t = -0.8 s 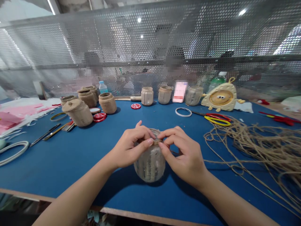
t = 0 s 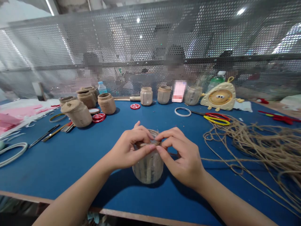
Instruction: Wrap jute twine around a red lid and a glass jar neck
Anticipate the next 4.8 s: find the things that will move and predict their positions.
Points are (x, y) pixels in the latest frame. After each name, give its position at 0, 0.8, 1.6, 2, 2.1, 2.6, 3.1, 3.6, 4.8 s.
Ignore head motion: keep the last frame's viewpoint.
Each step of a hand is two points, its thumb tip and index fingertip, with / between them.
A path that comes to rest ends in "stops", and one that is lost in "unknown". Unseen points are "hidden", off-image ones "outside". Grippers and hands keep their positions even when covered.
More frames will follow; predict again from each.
left hand: (155, 146)/(144, 151) (153, 139)/(146, 147) (153, 143)/(145, 149) (151, 142)/(147, 148) (154, 145)/(150, 148) (156, 146)/(146, 151) (153, 144)/(145, 150) stops
right hand: (160, 146)/(163, 154) (165, 143)/(165, 148) (163, 142)/(164, 148) (162, 144)/(163, 151) (162, 144)/(163, 151) (162, 146)/(163, 154) stops

